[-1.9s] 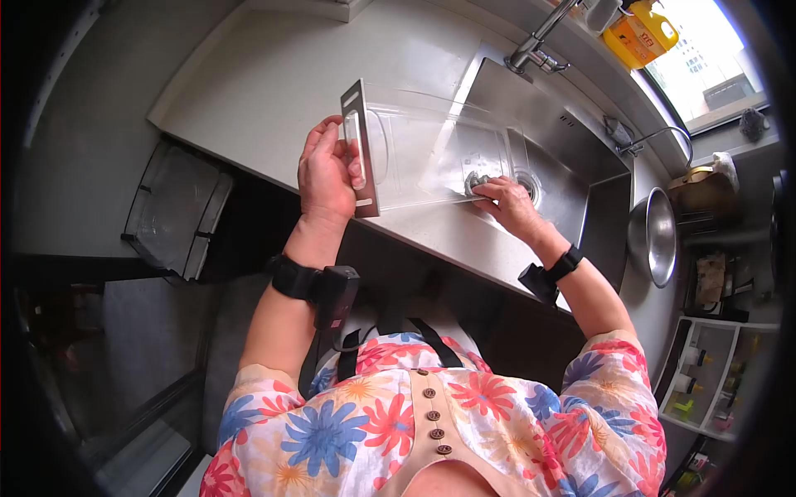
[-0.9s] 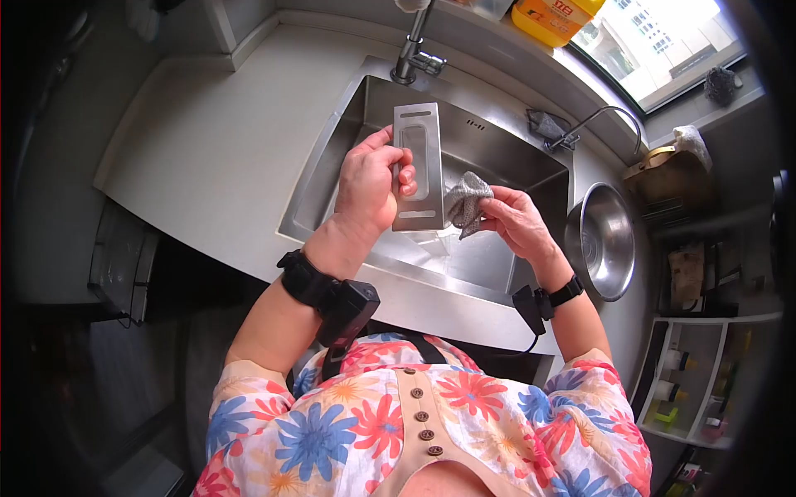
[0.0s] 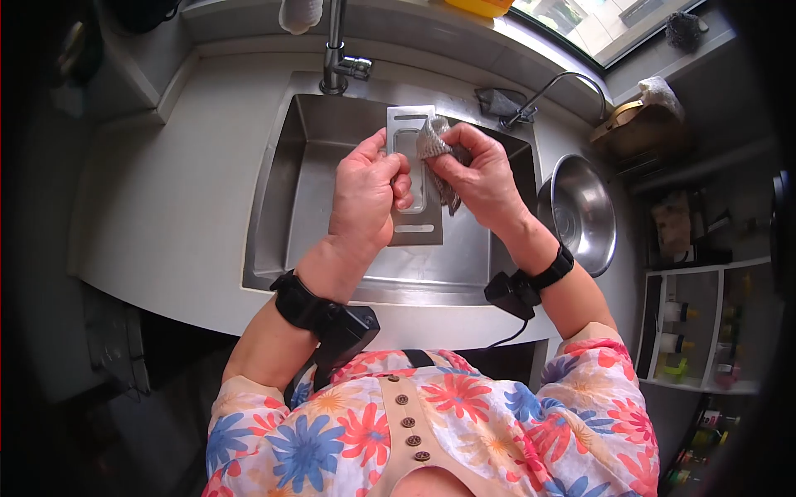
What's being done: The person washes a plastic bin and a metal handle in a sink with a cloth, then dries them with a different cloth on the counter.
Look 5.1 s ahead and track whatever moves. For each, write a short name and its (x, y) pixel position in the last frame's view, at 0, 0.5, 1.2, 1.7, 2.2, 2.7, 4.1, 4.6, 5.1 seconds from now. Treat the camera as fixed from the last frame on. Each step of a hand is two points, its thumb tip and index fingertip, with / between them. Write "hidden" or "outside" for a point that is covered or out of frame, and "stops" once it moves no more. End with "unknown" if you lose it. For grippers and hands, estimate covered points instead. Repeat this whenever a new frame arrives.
clear plastic bin with metal handle plate: (414, 178) (435, 218) (442, 234) (439, 248) (446, 261) (468, 262) (363, 229) (341, 226) (325, 203)
gray mesh dishcloth: (438, 152) (432, 126) (460, 167) (449, 188) (463, 238) (443, 232) (384, 206) (353, 199) (379, 139)
left hand: (400, 157)/(407, 132) (436, 182)/(447, 166) (443, 211)/(446, 205) (427, 235)/(435, 231) (435, 250)/(412, 237) (441, 243)/(428, 237) (313, 230)/(308, 218) (291, 235)/(289, 224) (247, 258)/(244, 230)
right hand: (430, 154)/(432, 152) (449, 141)/(438, 125) (466, 180)/(463, 167) (459, 200)/(453, 189) (467, 246)/(473, 243) (451, 235)/(460, 235) (394, 225)/(386, 201) (359, 231)/(353, 201) (385, 146)/(386, 140)

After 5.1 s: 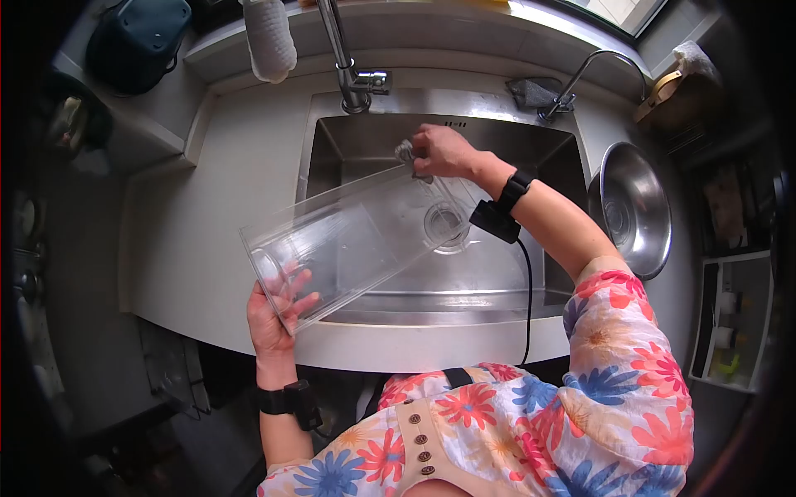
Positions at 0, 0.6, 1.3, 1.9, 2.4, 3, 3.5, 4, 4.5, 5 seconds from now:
clear plastic bin with metal handle plate: (361, 236) (339, 227) (320, 229) (315, 242) (321, 238) (354, 215) (351, 212) (352, 217) (353, 231) (354, 229)
gray mesh dishcloth: (410, 157) (403, 103) (303, 215) (391, 204) (337, 222) (330, 201) (307, 191) (350, 179) (374, 173) (321, 187)
chrome faucet lever: (374, 82) (384, 83) (394, 84) stops
left hand: (288, 300)/(282, 272) (261, 294)/(257, 287) (244, 291)/(252, 293) (261, 303)/(250, 288) (265, 291)/(261, 279) (304, 237)/(299, 233) (299, 230)/(299, 225) (304, 233)/(303, 225) (306, 252)/(298, 246) (307, 250)/(301, 242)
right hand: (418, 163)/(419, 156) (418, 108)/(414, 102) (304, 249)/(292, 219) (396, 229)/(395, 222) (337, 221)/(325, 195) (341, 225)/(324, 202) (308, 216)/(296, 193) (343, 171)/(335, 159) (372, 174)/(369, 170) (331, 193)/(326, 181)

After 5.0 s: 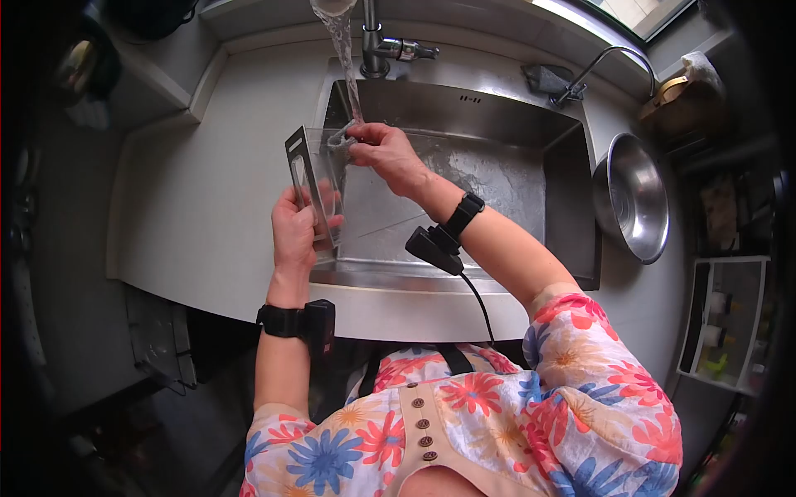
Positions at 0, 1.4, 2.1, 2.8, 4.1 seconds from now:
clear plastic bin with metal handle plate: (373, 184) (365, 170) (350, 189) (359, 184) (400, 210)
gray mesh dishcloth: (341, 140) (328, 198) (393, 202) (378, 169) (449, 179)
left hand: (321, 203)/(316, 193) (313, 196)/(307, 184) (302, 214)/(296, 201) (308, 212)/(304, 198) (356, 250)/(365, 246)
right hand: (351, 147)/(346, 136) (334, 193)/(321, 182) (392, 202)/(390, 200) (334, 194)/(335, 164) (443, 153)/(429, 142)

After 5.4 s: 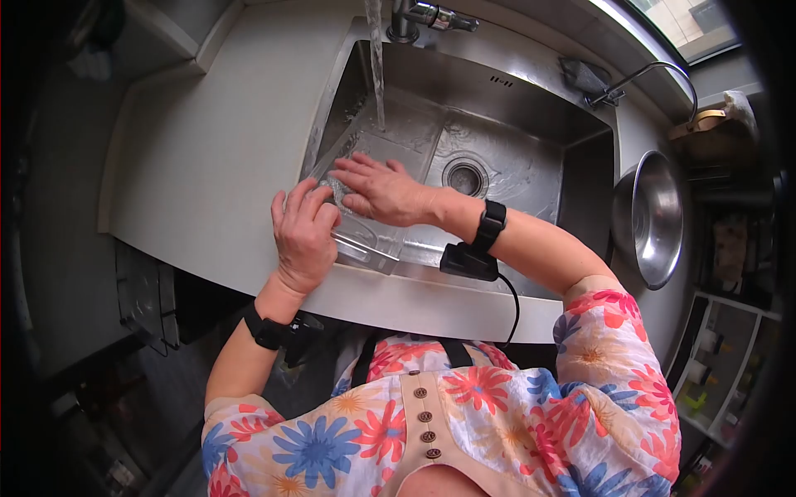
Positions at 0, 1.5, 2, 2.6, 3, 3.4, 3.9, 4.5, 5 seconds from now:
clear plastic bin with metal handle plate: (379, 186) (374, 179) (371, 179) (379, 175) (379, 174) (389, 179) (403, 187) (410, 199) (356, 161)
gray mesh dishcloth: (338, 190) (344, 149) (391, 173) (356, 150) (397, 136) (415, 153) (509, 114) (489, 140) (396, 140)
left hand: (323, 218)/(328, 220) (308, 203)/(310, 200) (303, 196)/(296, 181) (309, 182)/(301, 167) (311, 191)/(308, 181) (315, 202)/(312, 193) (333, 215)/(326, 216) (349, 219)/(324, 220) (284, 186)/(309, 190)
right hand: (349, 196)/(341, 168) (347, 163)/(337, 141) (393, 186)/(378, 171) (351, 171)/(345, 147) (394, 121)/(389, 120) (412, 139)/(409, 134) (530, 98)/(516, 93) (490, 136)/(487, 136) (405, 129)/(394, 128)

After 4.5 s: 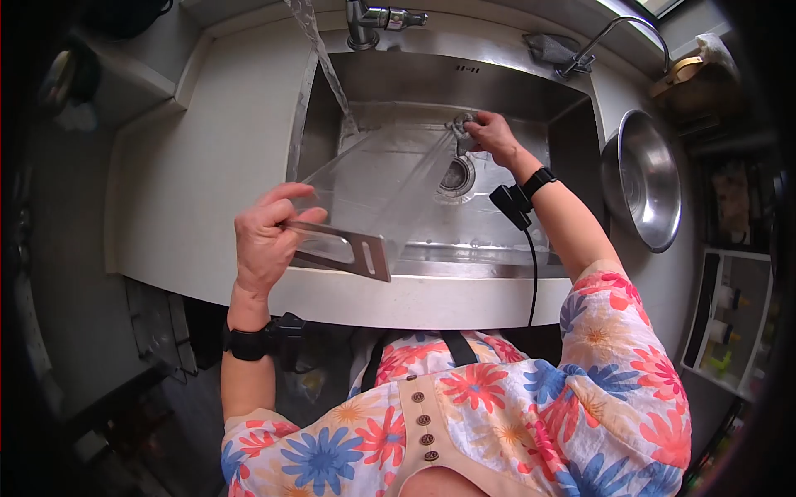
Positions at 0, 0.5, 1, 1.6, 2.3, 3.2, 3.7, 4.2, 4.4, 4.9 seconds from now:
clear plastic bin with metal handle plate: (379, 196) (330, 170) (337, 182) (346, 175) (325, 173) (318, 197) (317, 208) (318, 208) (320, 208) (326, 198)
gray mesh dishcloth: (463, 128) (367, 143) (353, 140) (322, 191) (322, 172) (312, 152) (394, 119) (398, 112) (404, 111) (400, 103)
left hand: (324, 224)/(302, 229) (265, 204)/(290, 204) (294, 206)/(298, 197) (304, 218)/(298, 184) (275, 242)/(266, 197) (270, 261)/(259, 205) (261, 284)/(247, 224) (260, 293)/(245, 227) (263, 292)/(248, 228) (263, 282)/(253, 223)
right hand: (463, 124)/(461, 125) (373, 131)/(363, 132) (347, 154)/(346, 137) (333, 212)/(315, 190) (334, 197)/(313, 181) (320, 142)/(304, 136) (390, 109)/(382, 106) (395, 99)/(387, 95) (400, 95)/(391, 86) (401, 91)/(394, 81)

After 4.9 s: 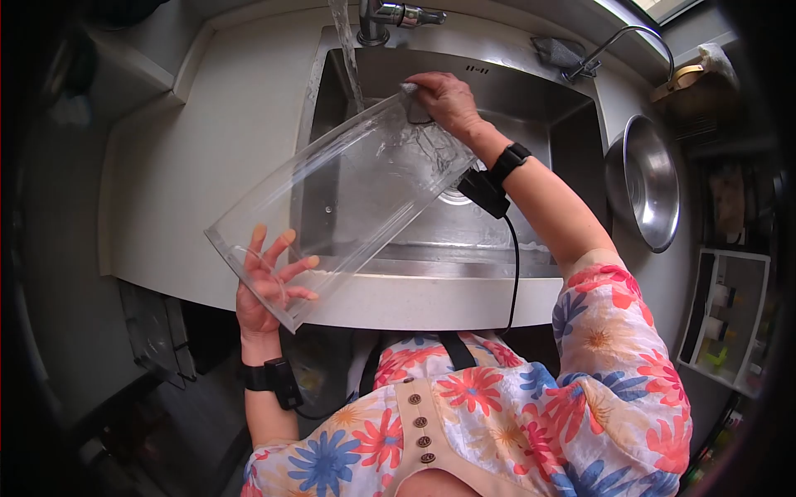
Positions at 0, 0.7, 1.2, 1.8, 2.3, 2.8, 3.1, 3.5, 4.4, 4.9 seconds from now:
clear plastic bin with metal handle plate: (342, 199) (327, 183) (313, 183) (306, 196) (301, 200) (297, 195) (280, 203) (257, 205) (232, 225) (226, 225)
gray mesh dishcloth: (415, 103) (460, 59) (442, 45) (442, 53) (427, 53) (424, 87) (399, 113) (369, 107) (280, 166) (237, 228)
chrome faucet lever: (425, 16) (425, 16) (425, 16) (425, 16) (418, 16) (407, 18) stops
left hand: (277, 288)/(263, 225) (266, 283)/(256, 229) (262, 287)/(250, 236) (264, 298)/(245, 246) (263, 303)/(244, 253) (258, 302)/(239, 249) (241, 298)/(229, 249) (219, 277)/(206, 257) (196, 271)/(206, 275) (193, 270)/(206, 272)
right hand: (417, 91)/(409, 80) (470, 42)/(462, 23) (451, 28)/(439, 17) (447, 32)/(441, 23) (433, 27)/(426, 25) (423, 68)/(418, 67) (393, 98)/(394, 100) (361, 102)/(366, 94) (279, 195)/(266, 175) (240, 257)/(232, 253)

